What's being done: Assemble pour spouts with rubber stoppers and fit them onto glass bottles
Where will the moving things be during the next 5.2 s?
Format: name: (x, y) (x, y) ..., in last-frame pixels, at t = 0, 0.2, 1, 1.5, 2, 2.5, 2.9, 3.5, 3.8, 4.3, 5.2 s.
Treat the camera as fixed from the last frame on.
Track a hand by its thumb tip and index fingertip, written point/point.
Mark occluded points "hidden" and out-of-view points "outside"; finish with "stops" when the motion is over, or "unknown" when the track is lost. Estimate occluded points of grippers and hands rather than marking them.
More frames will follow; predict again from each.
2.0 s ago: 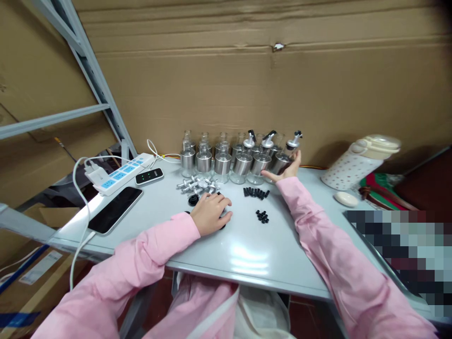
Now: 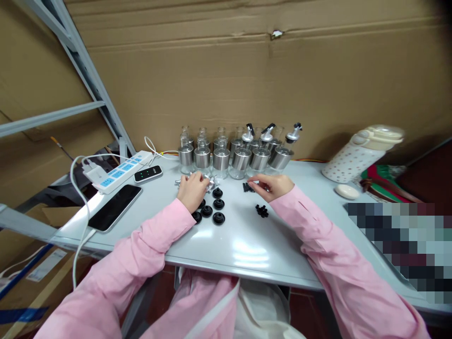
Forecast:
silver pour spout: (208, 182) (210, 182) (234, 186) (237, 187) (239, 188) (238, 190) stops
small black spout plug: hidden hidden hidden hidden hidden hidden hidden (254, 205) (251, 198) (252, 190) (248, 183)
left hand: (206, 188)/(207, 186) (209, 182)/(209, 181) (229, 195)/(226, 193) (230, 197)/(230, 189) (228, 199)/(236, 187) (228, 201)/(238, 190) stops
right hand: (251, 184)/(248, 184) (249, 183)/(248, 184) (243, 186)/(239, 182) (246, 182)/(241, 178) (246, 183)/(241, 179) (243, 185)/(238, 181) (257, 178)/(253, 178) (254, 202)/(254, 202) (252, 195)/(251, 196) (252, 192)/(252, 192) (247, 185)/(248, 181)

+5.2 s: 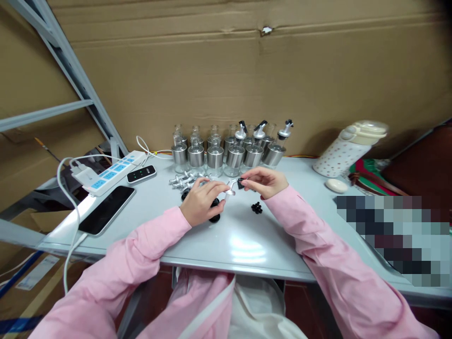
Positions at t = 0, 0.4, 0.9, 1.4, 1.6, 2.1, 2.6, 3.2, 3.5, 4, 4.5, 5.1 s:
silver pour spout: (230, 189) (230, 190) (232, 191) (234, 193) (234, 193) (243, 178) (244, 177) (243, 176) (242, 177) (238, 185) (235, 189) (233, 195)
black ribbed rubber stopper: hidden hidden hidden hidden hidden (212, 191) (212, 191) (211, 190) (218, 186) (228, 195) (227, 197) (228, 204)
left hand: (223, 198)/(230, 190) (221, 200)/(230, 192) (223, 201)/(232, 194) (224, 203)/(233, 197) (224, 203)/(234, 196) (203, 180)/(207, 177) (203, 186)/(209, 183) (210, 193)/(210, 188) (216, 191)/(216, 189) (225, 200)/(223, 201) (226, 202)/(230, 190) (228, 210)/(238, 196)
right hand: (240, 182)/(242, 179) (238, 185)/(238, 181) (242, 184)/(231, 181) (244, 188)/(231, 187) (244, 187)/(232, 187) (252, 172)/(243, 174) (251, 171)/(244, 172) (250, 171)/(243, 172) (247, 171)/(242, 172) (242, 177)/(237, 179) (240, 182)/(234, 184) (239, 187)/(232, 189)

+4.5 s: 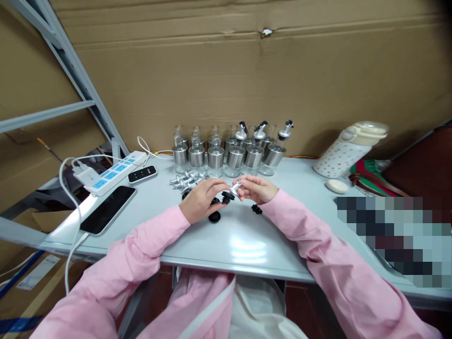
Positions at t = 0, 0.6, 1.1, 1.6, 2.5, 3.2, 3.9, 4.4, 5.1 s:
silver pour spout: (235, 189) (234, 195) (233, 199) (231, 199) hidden hidden hidden (226, 214) (225, 186)
black ribbed rubber stopper: (227, 197) (228, 204) (228, 208) (228, 208) (223, 193) (223, 194) (223, 201) (224, 206) (225, 196)
left hand: (226, 202)/(231, 190) (228, 210)/(239, 196) (231, 216)/(239, 201) (231, 217)/(236, 205) (227, 200)/(228, 187) (221, 197)/(229, 185) (220, 208)/(230, 197) (219, 210)/(226, 205) (224, 201)/(222, 190)
right hand: (240, 182)/(234, 184) (239, 187)/(232, 189) (237, 190)/(232, 194) (236, 193)/(230, 196) (227, 192)/(226, 191) (224, 199)/(225, 191) (227, 207)/(230, 200) (231, 212)/(233, 205) (229, 202)/(230, 191)

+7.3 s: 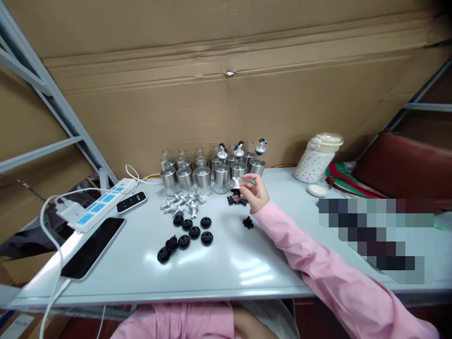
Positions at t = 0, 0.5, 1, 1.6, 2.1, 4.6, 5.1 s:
silver pour spout: (237, 184) (279, 239) (264, 229) (234, 229) (230, 235) hidden (239, 235)
black ribbed rubber stopper: (236, 192) (293, 255) (269, 240) (237, 241) (233, 246) hidden (239, 247)
small black spout plug: hidden (264, 229) (254, 218) (228, 218) (221, 224) hidden (233, 222)
right hand: (238, 186)/(244, 179) (300, 240)/(282, 248) (270, 231)/(265, 233) (239, 234)/(236, 233) (261, 215)/(259, 207) unknown

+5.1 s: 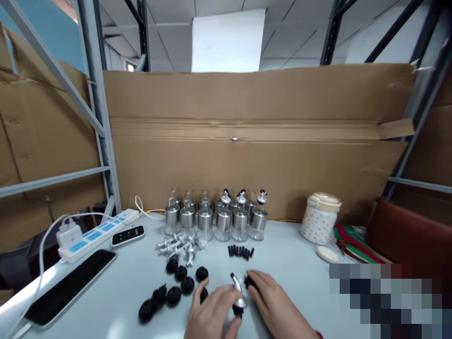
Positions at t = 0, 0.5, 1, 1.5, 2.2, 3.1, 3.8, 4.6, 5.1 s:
silver pour spout: (239, 294) (238, 291) (232, 286) (236, 286) (228, 281) (222, 290) (225, 288) (226, 295) (224, 296)
black ribbed rubber stopper: (238, 311) (238, 309) (232, 302) (234, 302) hidden (218, 305) (220, 302) (221, 308) (219, 310)
small black spout plug: (232, 275) (231, 275) (226, 269) (232, 269) (226, 265) (221, 270) (228, 272) hidden hidden
black spout flip lever: (251, 252) (251, 252) (251, 252) (251, 252) (254, 253) (231, 295) (234, 282) (233, 283) (231, 284)
left hand: (233, 314)/(242, 298) (236, 314)/(244, 295) (226, 306)/(238, 285) (224, 306)/(240, 286) (222, 309)/(242, 292) (226, 302)/(227, 291) (226, 302)/(228, 277) (227, 307)/(230, 287) (227, 307)/(227, 286)
right hand: (252, 285)/(245, 271) (250, 295)/(243, 276) (248, 286)/(242, 268) (256, 280)/(248, 265) (255, 253)/(253, 255) (237, 295)/(231, 280) (234, 272)/(227, 267) (236, 294)/(228, 274) (231, 295)/(226, 272)

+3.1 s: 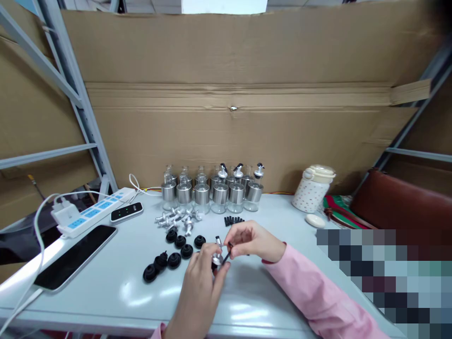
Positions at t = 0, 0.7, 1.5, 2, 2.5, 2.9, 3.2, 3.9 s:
silver pour spout: (218, 253) (221, 252) (222, 257) (220, 258) (222, 252) (218, 206) (200, 187) (199, 184)
black ribbed rubber stopper: (215, 266) (216, 263) (218, 268) (216, 269) (214, 232) (213, 207) hidden hidden
black spout flip lever: (227, 257) (230, 246) (229, 247) (227, 248) (227, 247) (229, 203) (205, 182) hidden
left hand: (222, 263)/(223, 254) (222, 263)/(224, 243) (223, 267)/(225, 251) (223, 267)/(223, 250) (217, 263)/(226, 245) (217, 261)/(210, 234) (223, 266)/(225, 242) (221, 267)/(225, 246)
right hand: (232, 257)/(227, 245) (229, 238)/(223, 234) (231, 256)/(224, 240) (227, 257)/(222, 239) (227, 258)/(221, 240) (223, 209)/(225, 205) (199, 189)/(202, 186) (198, 182)/(200, 179)

